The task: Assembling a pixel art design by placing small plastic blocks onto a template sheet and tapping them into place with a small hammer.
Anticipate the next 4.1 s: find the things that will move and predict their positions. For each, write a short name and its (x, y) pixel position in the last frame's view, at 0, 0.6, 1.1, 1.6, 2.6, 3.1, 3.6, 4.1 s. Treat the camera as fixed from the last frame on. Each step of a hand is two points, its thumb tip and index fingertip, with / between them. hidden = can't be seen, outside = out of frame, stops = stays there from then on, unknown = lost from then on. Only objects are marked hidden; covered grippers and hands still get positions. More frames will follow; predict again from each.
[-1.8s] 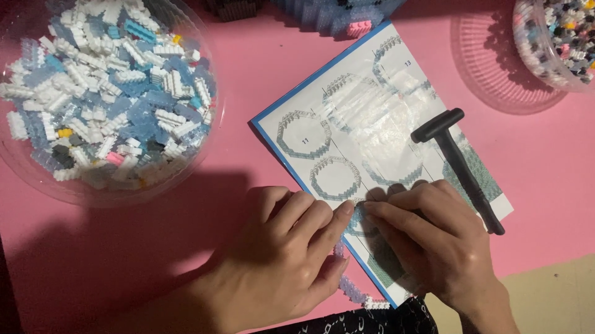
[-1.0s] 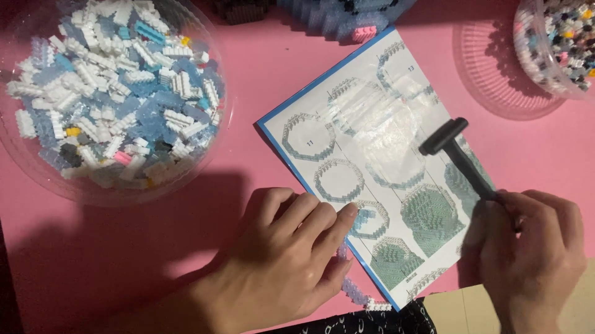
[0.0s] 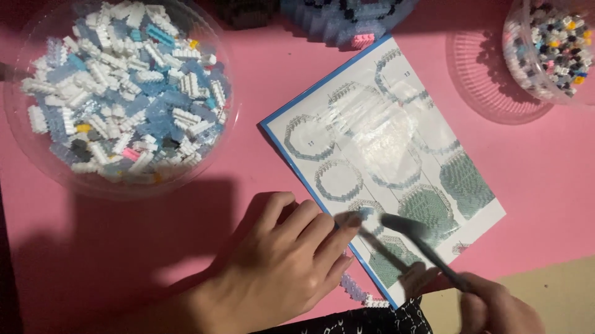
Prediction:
small black hammer: (431, 254) (409, 246) (394, 255) (397, 268) (394, 323) (406, 323) (413, 323) (497, 151)
curved strip of blue and white blocks: (345, 276) (343, 284) (340, 272) (332, 274) (328, 273) (324, 268) (325, 264) (323, 269)
left hand: (355, 253)/(351, 226) (328, 257)/(323, 270) (337, 271)/(323, 282) outside/(273, 308) (342, 252)/(301, 216) (338, 243)/(294, 216) (341, 240)/(294, 216) (329, 307)/(325, 247)
right hand: (482, 302)/(441, 287) (459, 280)/(442, 271) (447, 284)/(434, 277) (451, 292)/(433, 283) outside/(427, 325) unknown

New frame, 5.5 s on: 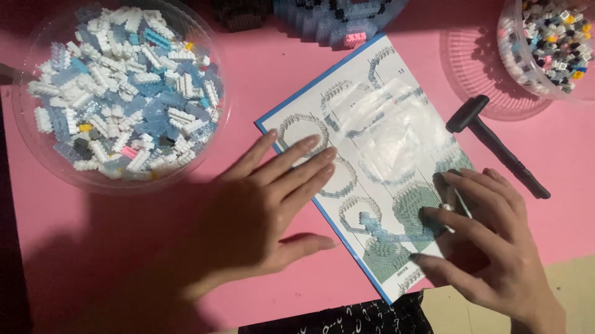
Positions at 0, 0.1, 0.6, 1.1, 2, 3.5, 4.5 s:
left hand: (337, 246)/(332, 168) (334, 240)/(328, 168) (322, 225)/(330, 162) (354, 273)/(335, 236) (343, 249)/(343, 226) (340, 241)/(339, 219) (337, 241)/(341, 220)
right hand: (421, 258)/(428, 213) (417, 253)/(427, 215) (394, 273)/(409, 231) (384, 262)/(393, 231) (376, 260)/(382, 229) (371, 261)/(372, 221) (368, 279)/(378, 213)

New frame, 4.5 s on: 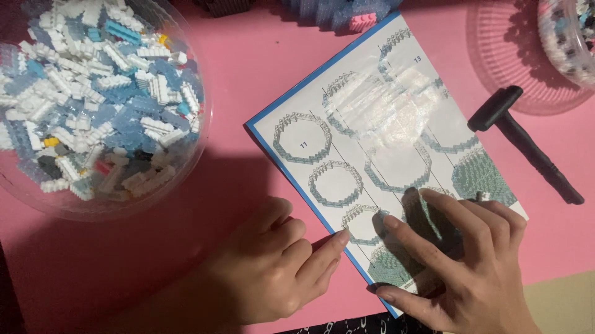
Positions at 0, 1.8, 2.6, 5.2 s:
curved strip of blue and white blocks: (430, 243) (420, 256) (425, 253) hidden
left hand: (344, 254)/(349, 231) (353, 284)/(393, 283) (372, 299)/(398, 266) (358, 277)/(398, 264)
right hand: (378, 294)/(391, 223) (532, 160)/(535, 154) (482, 170)/(468, 148) (138, 149)/(127, 142)

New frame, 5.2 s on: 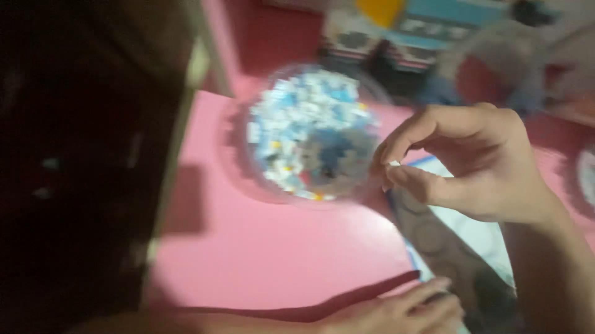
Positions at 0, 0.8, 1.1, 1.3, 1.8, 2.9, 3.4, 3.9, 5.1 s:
curved strip of blue and white blocks: hidden (451, 292) (466, 297) (463, 296) (460, 291) (469, 290) (490, 310) (481, 327) (479, 329)
small white block: (394, 164) (453, 253) (468, 275) (467, 276) (465, 274) (465, 273) (466, 273) (470, 281) (469, 290)
left hand: (424, 321)/(460, 318) outside/(464, 323) outside/(473, 319) outside/(465, 316) outside/(465, 312) outside/(467, 306) (460, 323)/(480, 308) (468, 327)/(457, 306) (472, 330)/(465, 303)
right hand: (389, 172)/(389, 167) (472, 282)/(476, 262) (485, 288)/(487, 271) (484, 285)/(482, 270) (482, 282)/(475, 270) (479, 279)/(480, 272) (485, 286)/(472, 264) (482, 290)/(467, 269) (479, 291)/(476, 278)

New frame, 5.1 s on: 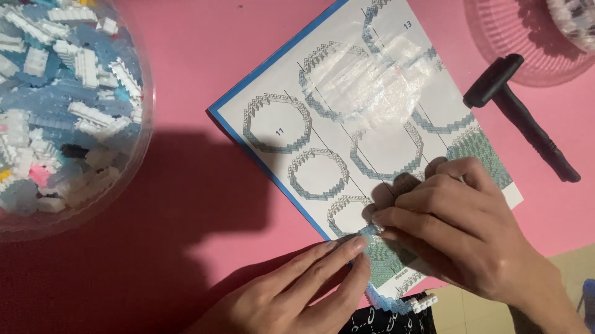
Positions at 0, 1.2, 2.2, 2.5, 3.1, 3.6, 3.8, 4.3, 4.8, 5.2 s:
small black hammer: (522, 117) (444, 263) (480, 180) stops
curved strip of blue and white blocks: (374, 292) (371, 298) (366, 297) (389, 272) hidden hidden hidden (396, 270) (389, 265) (386, 273)
small white block: (377, 227) (369, 219) (369, 219) (349, 221) hidden hidden hidden (345, 229) stops
small white block: hidden hidden hidden hidden hidden hidden hidden hidden (402, 220) (389, 224)
left hand: (370, 289)/(361, 256) (351, 296)/(362, 261) (348, 313)/(369, 268) (344, 319)/(372, 269) (336, 288)/(365, 260) (335, 279)/(365, 255) (336, 284)/(368, 250) (335, 307)/(382, 283) (348, 307)/(381, 271) (361, 303)/(378, 265)
right hand: (384, 230)/(378, 214) (489, 301)/(459, 282) (397, 296)/(460, 246) (386, 277)/(398, 267) (439, 295)/(421, 233) (16, 119)/(25, 96) (6, 93)/(37, 95) outside (420, 238)/(400, 224) (389, 230)/(382, 207)

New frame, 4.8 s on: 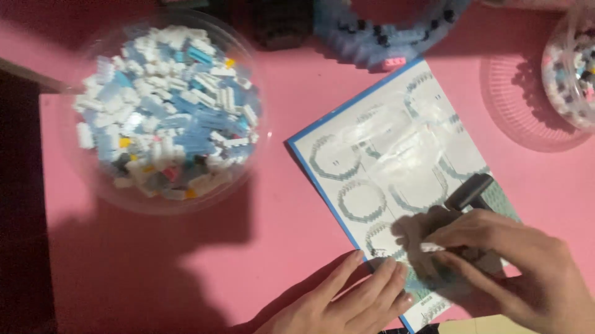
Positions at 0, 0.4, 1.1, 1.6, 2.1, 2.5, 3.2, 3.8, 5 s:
small black hammer: (482, 204) (482, 204) (482, 204) (482, 204) (482, 204) (482, 204) (482, 204) (462, 329) (531, 196)
curved strip of blue and white blocks: (418, 287) (417, 292) (390, 325) (383, 324) (383, 324) (383, 326) (383, 328) (388, 333) (341, 308)
small white block: (431, 248) (421, 250) (400, 254) (397, 258) (391, 260) (390, 258) (395, 257) (395, 257) hidden
left hand: (381, 323)/(412, 291) (394, 318)/(411, 284) (366, 310)/(392, 277) (378, 333)/(385, 282) (382, 328)/(380, 274) outside/(379, 282) outside/(384, 278) (384, 333)/(381, 284) (332, 284)/(381, 300)
right hand: (448, 261)/(431, 249) (422, 253)/(417, 233) (415, 260)/(409, 244) (411, 261)/(404, 250) (401, 260)/(398, 251) (396, 252)/(400, 248) (494, 230)/(531, 219) outside (398, 328)/(395, 321)

